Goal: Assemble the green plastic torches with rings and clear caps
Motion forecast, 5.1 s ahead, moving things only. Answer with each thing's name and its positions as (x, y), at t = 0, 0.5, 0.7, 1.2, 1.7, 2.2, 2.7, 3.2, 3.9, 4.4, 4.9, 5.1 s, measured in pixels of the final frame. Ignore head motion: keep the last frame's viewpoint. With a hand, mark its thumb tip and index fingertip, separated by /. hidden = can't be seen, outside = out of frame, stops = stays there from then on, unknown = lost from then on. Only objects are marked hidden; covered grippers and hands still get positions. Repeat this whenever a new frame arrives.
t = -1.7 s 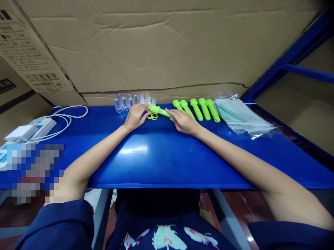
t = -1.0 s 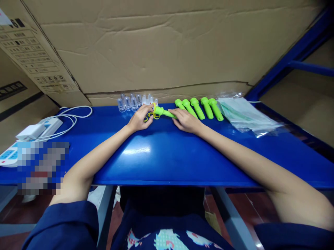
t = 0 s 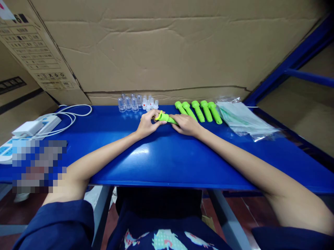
green plastic torch body: (168, 119) (168, 119) (168, 119) (167, 117) (168, 125) (167, 125) (167, 130) stops
yellow plastic ring: (159, 115) (159, 115) (161, 113) (158, 108) (157, 110) (157, 109) (156, 115) (156, 115) (157, 116) stops
left hand: (168, 122)/(155, 121) (168, 122)/(160, 120) (167, 122)/(161, 115) (163, 113)/(158, 111) (162, 115)/(155, 112) (161, 113)/(156, 110) (158, 114)/(156, 115) (158, 115)/(157, 116) (160, 113)/(158, 115) (161, 116)/(159, 115) stops
right hand: (172, 123)/(167, 117) (172, 123)/(167, 117) (172, 123)/(167, 117) (167, 123)/(165, 110) (158, 118)/(155, 109) (155, 117)/(158, 109) (155, 118)/(158, 112) (156, 118)/(157, 113) (156, 118)/(160, 113) (156, 119)/(161, 114) stops

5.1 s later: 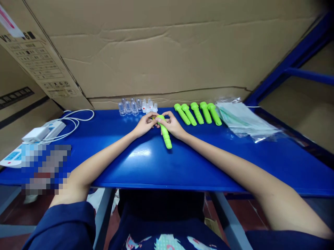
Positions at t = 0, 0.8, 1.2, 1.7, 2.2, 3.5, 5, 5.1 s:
right hand: (155, 121)/(163, 116) (157, 118)/(163, 115) (157, 117)/(164, 116) (158, 118)/(162, 118) (158, 118)/(164, 116) (157, 120)/(163, 117) (162, 114)/(163, 116) (163, 113)/(163, 117)

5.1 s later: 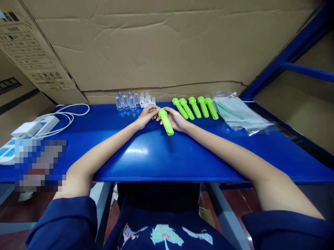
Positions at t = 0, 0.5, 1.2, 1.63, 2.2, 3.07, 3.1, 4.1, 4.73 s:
green plastic torch body: (166, 122) (159, 128) (156, 130) (155, 130) (155, 127) (149, 123) stops
left hand: (161, 108)/(159, 110) (162, 110)/(160, 111) (164, 114)/(160, 115) (163, 115)/(159, 113) (161, 111)/(159, 112) (162, 110)/(159, 112) (163, 110)/(159, 112) (163, 111)/(159, 112) (163, 114)/(161, 114)
right hand: (161, 107)/(161, 111) (159, 114)/(162, 112) (157, 118)/(161, 115) (158, 118)/(162, 114) (159, 115)/(163, 112) (163, 111)/(162, 113) (163, 112)/(162, 113) (160, 112)/(166, 114) (157, 115)/(165, 114)

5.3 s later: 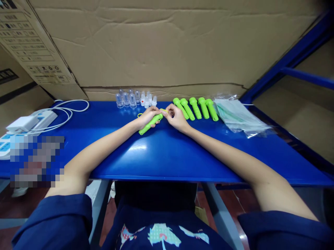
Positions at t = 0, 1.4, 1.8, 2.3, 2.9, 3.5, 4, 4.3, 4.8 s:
green plastic torch body: (151, 124) (154, 124) (153, 124) (153, 123) (152, 124) (154, 124) (162, 121) stops
left hand: (162, 111)/(159, 110) (161, 107)/(157, 111) (160, 106)/(157, 110) (155, 106)/(153, 108) (155, 107)/(153, 108) (152, 108)/(152, 111) (163, 109)/(159, 108) (163, 109)/(158, 110) (163, 110)/(158, 111)
right hand: (159, 112)/(167, 114) (161, 112)/(165, 112) (162, 111)/(164, 112) (159, 120)/(155, 109) (159, 120)/(155, 107) (155, 120)/(155, 108) (158, 117)/(163, 103) (158, 117)/(162, 105) (158, 118)/(163, 106)

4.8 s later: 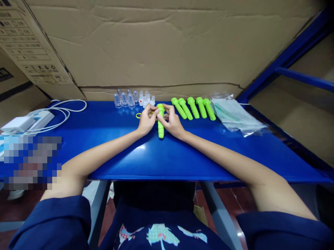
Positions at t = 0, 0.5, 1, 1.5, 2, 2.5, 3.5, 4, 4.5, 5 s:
left hand: (161, 109)/(156, 111) (161, 109)/(156, 108) (163, 110)/(157, 110) (162, 110)/(159, 110) (162, 109)/(159, 105) (159, 111)/(161, 107) (153, 116)/(153, 117) (154, 113)/(153, 115) (157, 110)/(156, 106) (158, 110)/(160, 108)
right hand: (156, 118)/(161, 105) (156, 117)/(162, 108) (157, 117)/(163, 109) (158, 116)/(163, 110) (157, 116)/(164, 105) (158, 114)/(164, 107) (157, 122)/(160, 113) (157, 120)/(161, 111) (160, 114)/(161, 111) (156, 115)/(158, 114)

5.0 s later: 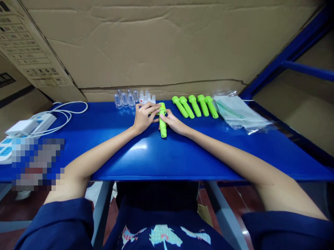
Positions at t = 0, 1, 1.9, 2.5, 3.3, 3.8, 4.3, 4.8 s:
right hand: (157, 115)/(160, 113) (156, 119)/(162, 113) (160, 113)/(157, 114) (161, 112)/(164, 108) (159, 113)/(160, 110) (155, 120)/(162, 110) (155, 121)/(164, 112) (159, 118)/(162, 109)

